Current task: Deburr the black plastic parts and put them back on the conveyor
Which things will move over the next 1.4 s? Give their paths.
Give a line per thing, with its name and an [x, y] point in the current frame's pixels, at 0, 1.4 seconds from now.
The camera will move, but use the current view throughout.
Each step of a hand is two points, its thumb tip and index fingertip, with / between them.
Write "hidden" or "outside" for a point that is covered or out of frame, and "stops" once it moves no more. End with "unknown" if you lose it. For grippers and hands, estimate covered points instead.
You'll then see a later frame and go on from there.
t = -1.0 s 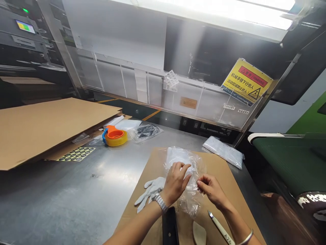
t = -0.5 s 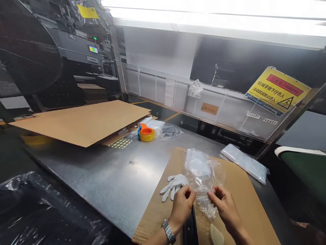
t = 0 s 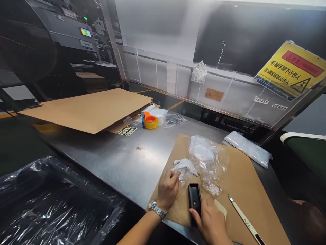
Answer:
black rectangular plastic part: [195, 201] [193, 218]
left hand: [176, 178]/[182, 175] [192, 219]/[199, 211]
right hand: [195, 207]/[201, 205] [201, 230]/[197, 234]

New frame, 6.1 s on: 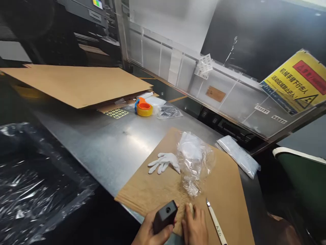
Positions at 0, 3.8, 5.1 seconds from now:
black rectangular plastic part: [165, 217] outside [152, 235]
beige wedge-shaped pad: [190, 208] [167, 226] outside
left hand: [171, 227]/[176, 215] [162, 218]/outside [156, 204]/[162, 219]
right hand: [185, 217]/[187, 202] outside/[164, 222] outside

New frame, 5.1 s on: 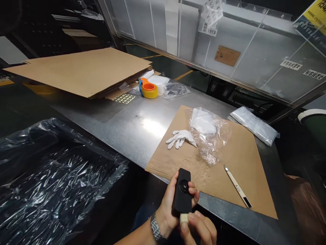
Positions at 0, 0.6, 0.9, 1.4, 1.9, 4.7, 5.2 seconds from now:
black rectangular plastic part: [182, 193] [188, 199] [190, 205] [191, 206] [180, 189] [159, 183] [158, 183]
beige wedge-shaped pad: [184, 219] [218, 174] stops
cream-handled deburring knife: [237, 186] [237, 186] [237, 186] [237, 186] [234, 181] hidden hidden
left hand: [180, 171]/[188, 182] [195, 200]/[198, 189] [195, 212]/[202, 202] [195, 215]/[200, 206] [179, 170]/[192, 185] [145, 175]/[155, 160] [143, 179]/[152, 162]
right hand: [191, 221]/[185, 221] [206, 186]/[203, 176] [201, 197]/[198, 192] [202, 199]/[201, 196] [230, 177]/[231, 176] unknown

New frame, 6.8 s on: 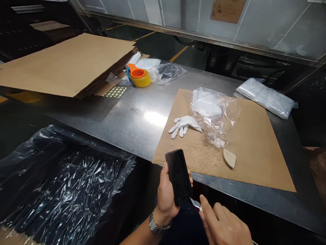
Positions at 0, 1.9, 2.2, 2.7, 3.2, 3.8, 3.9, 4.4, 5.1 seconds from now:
black rectangular plastic part: [179, 177] [184, 177] [185, 176] [190, 176] [190, 176] [199, 199] [202, 202] [200, 197] [196, 193]
cream-handled deburring knife: [201, 210] [209, 231] [235, 178] [252, 171] stops
left hand: [169, 162]/[187, 168] [173, 162]/[191, 169] [177, 160]/[194, 170] [184, 162]/[197, 170] [184, 161]/[198, 171] [197, 174]/[211, 193] [197, 176]/[213, 201] [197, 175]/[210, 188] [189, 170]/[204, 191]
right hand: [204, 212]/[202, 197] [203, 214]/[199, 238] [229, 175]/[226, 176] [208, 205]/[201, 193] [212, 212]/[208, 220] [200, 195]/[206, 200] [204, 185]/[207, 182] [208, 184]/[208, 166] [202, 221]/[200, 182]

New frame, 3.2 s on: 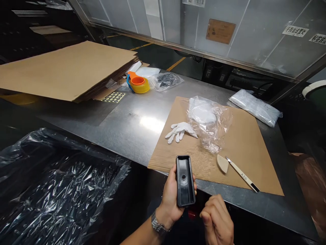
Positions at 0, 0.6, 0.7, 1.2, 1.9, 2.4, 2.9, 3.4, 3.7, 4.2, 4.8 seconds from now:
black rectangular plastic part: [185, 180] [193, 202] [195, 205] [194, 201] [190, 197] [208, 194] [208, 196] stops
left hand: [179, 166]/[193, 175] [192, 178]/[204, 196] [192, 180]/[206, 204] [191, 179]/[204, 192] [184, 174]/[198, 194] [200, 194]/[206, 180] [205, 206]/[208, 187] [204, 216]/[208, 189] [204, 215]/[209, 189] [204, 212]/[207, 189] [204, 207]/[207, 188]
right hand: [204, 215]/[201, 222] [193, 197]/[199, 202] [197, 188]/[200, 186] [201, 187]/[202, 170] [195, 223]/[194, 185] [211, 179]/[209, 171] [213, 182]/[213, 173] [212, 183]/[213, 173] stops

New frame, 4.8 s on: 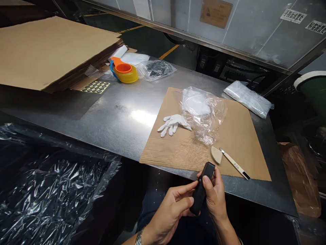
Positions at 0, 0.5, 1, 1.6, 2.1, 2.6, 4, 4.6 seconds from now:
black rectangular plastic part: [202, 189] [201, 189] [201, 189] [201, 187] [201, 186] [200, 187] [194, 179] [190, 162]
left hand: [198, 197]/[201, 180] [199, 198]/[201, 181] [195, 192]/[200, 182] [199, 207]/[201, 182] [200, 207]/[200, 182] [199, 211]/[200, 185] [188, 191]/[196, 180] [177, 170]/[183, 164]
right hand: [204, 175]/[208, 164] [202, 177]/[208, 163] [204, 175]/[205, 166] [204, 174]/[204, 167] [207, 173]/[202, 170] [207, 173]/[203, 163] [195, 165]/[201, 159] [186, 150]/[193, 146]

